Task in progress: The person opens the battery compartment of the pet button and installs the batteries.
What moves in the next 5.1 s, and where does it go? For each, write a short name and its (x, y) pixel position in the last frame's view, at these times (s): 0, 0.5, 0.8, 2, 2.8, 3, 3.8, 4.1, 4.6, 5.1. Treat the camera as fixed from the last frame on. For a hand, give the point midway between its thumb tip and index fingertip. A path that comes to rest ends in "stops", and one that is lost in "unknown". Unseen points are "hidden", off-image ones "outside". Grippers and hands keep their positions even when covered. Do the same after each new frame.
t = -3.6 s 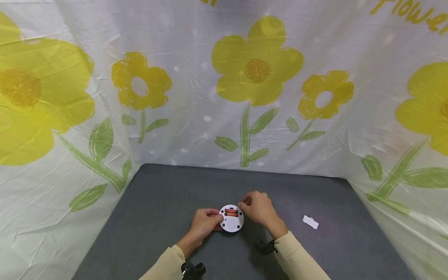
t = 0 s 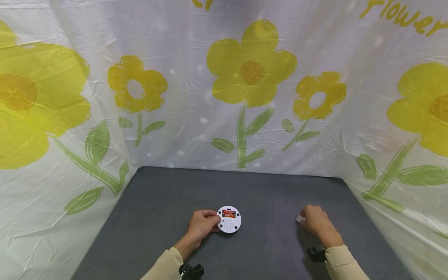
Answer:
small white battery cover: (300, 219) (292, 211) (280, 206) (250, 200) (234, 205) (232, 206) (226, 212) stops
right hand: (298, 219) (288, 212) (276, 207) (246, 201) (231, 205) (228, 206) (222, 212) (222, 211) (222, 211) (228, 204)

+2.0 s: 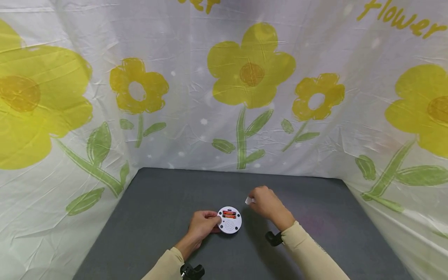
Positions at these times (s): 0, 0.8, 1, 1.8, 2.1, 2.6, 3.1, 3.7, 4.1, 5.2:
small white battery cover: (250, 201) (234, 205) (233, 207) (226, 212) stops
right hand: (247, 202) (231, 205) (229, 207) (223, 212) (223, 212) (223, 211) (228, 205) (230, 209) (230, 211) (236, 211)

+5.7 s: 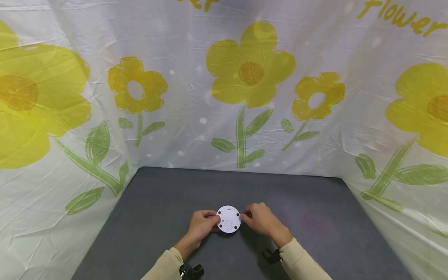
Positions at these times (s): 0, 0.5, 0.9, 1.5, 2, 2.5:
round white and blue pet button: (228, 219) (228, 219) (228, 212) (227, 202) (227, 200) (227, 210)
small white battery cover: (229, 212) (229, 212) (228, 205) (227, 202) hidden hidden
left hand: (216, 217) (216, 217) (216, 210) (214, 195) (215, 199) (217, 209)
right hand: (238, 217) (235, 222) (235, 216) (233, 199) (232, 200) (231, 210)

